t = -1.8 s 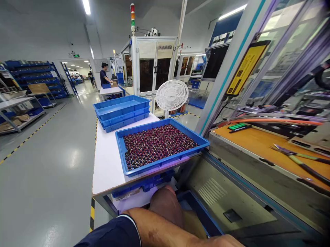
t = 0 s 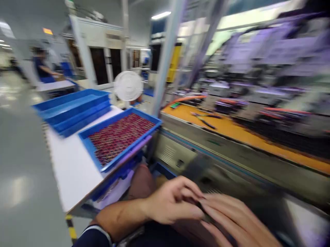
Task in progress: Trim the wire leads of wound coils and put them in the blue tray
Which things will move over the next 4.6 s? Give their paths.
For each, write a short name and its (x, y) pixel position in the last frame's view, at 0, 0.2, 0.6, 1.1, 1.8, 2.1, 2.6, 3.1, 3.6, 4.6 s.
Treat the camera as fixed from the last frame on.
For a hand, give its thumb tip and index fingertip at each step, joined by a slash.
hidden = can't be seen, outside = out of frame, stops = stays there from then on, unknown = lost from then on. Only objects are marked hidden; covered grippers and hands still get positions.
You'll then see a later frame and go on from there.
cutting pliers with black and green handles: (202, 119) (202, 119) (202, 119) (202, 119) (202, 119) (201, 116) (210, 87) (249, 57) (228, 56) (227, 63)
bare black and silver stator core: (202, 209) (206, 190) (248, 120) (246, 113) hidden hidden hidden hidden hidden hidden
left hand: (209, 230)/(203, 204) (199, 184)/(197, 178) (191, 165)/(186, 163) (195, 153)/(192, 156) (204, 117)/(196, 125) (213, 103)/(210, 115) (225, 66)/(224, 81) (207, 99)/(203, 102) (198, 109)/(196, 111) (195, 111)/(196, 110)
right hand: (206, 215)/(197, 206) (210, 198)/(203, 188) (242, 122)/(244, 121) (247, 123)/(251, 113) (203, 118)/(208, 108) (209, 112)/(208, 111) (234, 66)/(215, 81) (267, 31)/(242, 51) (220, 41)/(225, 53) (219, 56)/(221, 55)

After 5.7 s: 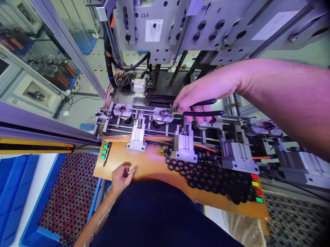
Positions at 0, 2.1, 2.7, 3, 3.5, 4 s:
cutting pliers with black and green handles: (195, 109) hidden outside outside outside (230, 211)
left hand: (133, 171)/(130, 169) (131, 168)/(130, 167) (131, 166)/(129, 164) (131, 166)/(129, 165) (131, 166)/(129, 165) (135, 170)/(138, 170)

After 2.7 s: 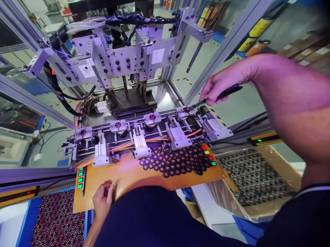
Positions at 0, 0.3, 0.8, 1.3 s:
cutting pliers with black and green handles: (216, 97) (216, 97) (214, 96) (148, 183)
left hand: (112, 186)/(111, 185) (112, 187)/(111, 186) (112, 187)/(111, 186) (114, 188)/(119, 188)
right hand: (212, 78)/(216, 97) (232, 60)/(218, 85) (208, 73)/(206, 101) (161, 196)/(135, 175)

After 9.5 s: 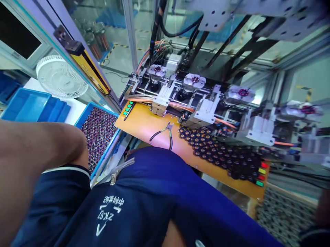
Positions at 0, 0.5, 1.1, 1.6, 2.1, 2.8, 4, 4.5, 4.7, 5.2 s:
red wire-wound coil: (157, 69) (157, 69) (157, 69) (152, 67) (153, 68) (138, 125) (141, 119) stops
red wire-wound coil: (194, 80) (194, 80) (194, 80) (186, 75) (186, 73) (147, 126) (146, 122) stops
red wire-wound coil: (243, 93) (243, 93) hidden hidden hidden hidden (254, 78) (320, 58) (244, 58) (134, 125)
red wire-wound coil: (307, 110) (307, 110) (307, 110) hidden hidden hidden outside (324, 94) outside (152, 131)

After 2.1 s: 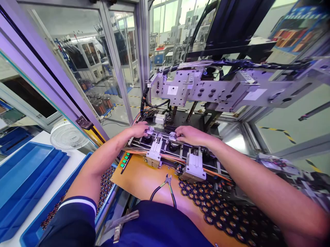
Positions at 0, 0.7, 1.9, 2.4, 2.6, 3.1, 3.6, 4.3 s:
red wire-wound coil: (148, 130) (139, 180) (142, 174) stops
red wire-wound coil: (174, 134) (149, 182) (147, 177) stops
red wire-wound coil: hidden hidden (221, 142) (242, 141) (193, 143) (136, 182) (137, 177) (137, 177)
red wire-wound coil: hidden hidden (291, 157) (287, 158) (308, 160) (154, 192) (143, 183) (143, 183)
left hand: (147, 135)/(148, 131) (140, 181)/(141, 181) (215, 148)/(218, 144) (243, 150)/(238, 142) (196, 152)/(191, 149) (138, 183)/(138, 183) (140, 205)/(141, 195) (154, 190)/(144, 171)
right hand: (177, 138)/(177, 138) (149, 184)/(149, 185) (282, 164)/(279, 155) (272, 163)/(275, 158) (283, 158)/(280, 161) (158, 194)/(157, 195) (179, 211)/(175, 203) (193, 227)/(188, 219)

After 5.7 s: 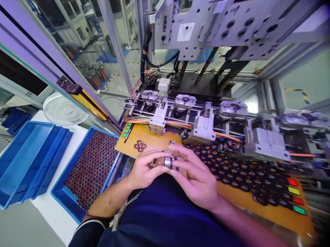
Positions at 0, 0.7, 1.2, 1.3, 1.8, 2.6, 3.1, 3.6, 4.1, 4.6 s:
bare black and silver stator core: (168, 163) (158, 100) (147, 95) (147, 95) (147, 96) (149, 93) stops
bare black and silver stator core: hidden hidden hidden hidden hidden hidden (178, 157) (172, 154) (182, 95) (182, 96)
left hand: (169, 169)/(172, 156) (149, 155)/(142, 140) (147, 149)/(149, 143) (147, 149)/(149, 143) (147, 149)/(149, 143) (145, 149)/(138, 138) (169, 164)/(168, 149) (167, 164)/(168, 149) (144, 149)/(144, 141) (147, 146)/(148, 139)
right hand: (171, 168)/(168, 165) (161, 103)/(159, 104) (149, 95)/(148, 97) (149, 95)/(148, 97) (154, 97)/(150, 99) (195, 160)/(192, 157) (181, 158)/(178, 159) (176, 154)/(173, 156) (187, 97)/(184, 99) (186, 97)/(184, 101)

